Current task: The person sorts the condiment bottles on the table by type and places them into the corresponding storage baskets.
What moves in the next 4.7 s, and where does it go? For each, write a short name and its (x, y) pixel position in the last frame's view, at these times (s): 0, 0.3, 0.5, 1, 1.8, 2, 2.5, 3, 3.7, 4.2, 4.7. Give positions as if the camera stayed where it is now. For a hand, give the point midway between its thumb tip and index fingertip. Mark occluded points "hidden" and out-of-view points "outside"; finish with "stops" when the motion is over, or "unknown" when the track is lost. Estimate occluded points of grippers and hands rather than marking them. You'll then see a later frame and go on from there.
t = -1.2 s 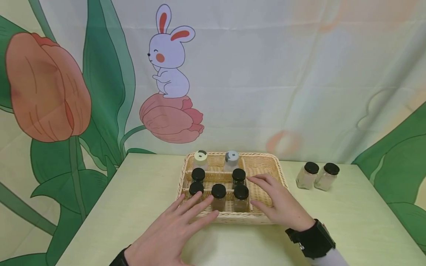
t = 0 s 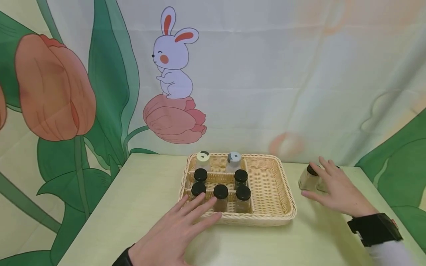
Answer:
right hand: (303, 175) (315, 171) (317, 169) (318, 168) (318, 171) (319, 171) (319, 172) (319, 171) (320, 172) (323, 172) (328, 170)

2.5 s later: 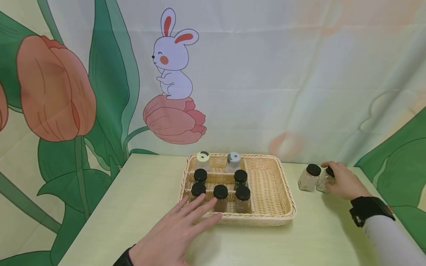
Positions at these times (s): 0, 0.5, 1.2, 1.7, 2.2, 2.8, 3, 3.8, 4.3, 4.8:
black-lidded glass jar of white seasoning: (326, 179) (327, 179) (327, 180) (329, 180) (334, 179) (341, 176) (333, 175) (280, 170) (269, 169) (266, 169)
right hand: (319, 172) (319, 171) (319, 172) (322, 172) (327, 170) (334, 166) (325, 166) (275, 161) (265, 160) (262, 161)

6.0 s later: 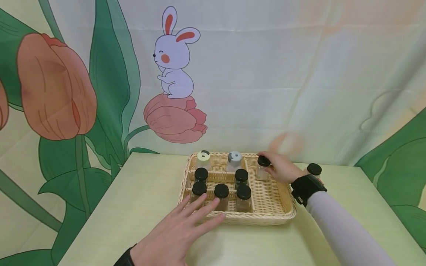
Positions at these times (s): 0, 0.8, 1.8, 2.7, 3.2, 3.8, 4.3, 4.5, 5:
right hand: (259, 159) (260, 159) (264, 160) (285, 159) (300, 163) (303, 165) (304, 166) stops

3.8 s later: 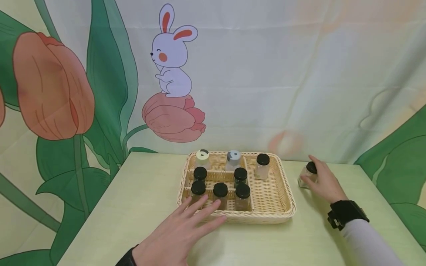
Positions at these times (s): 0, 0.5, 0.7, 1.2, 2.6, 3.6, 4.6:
black-lidded glass jar of white seasoning: (308, 175) (308, 175) (308, 175) (308, 175) (310, 176) (288, 180) (271, 189)
right hand: (302, 164) (303, 164) (303, 165) (303, 167) (306, 166) (282, 172) (263, 183)

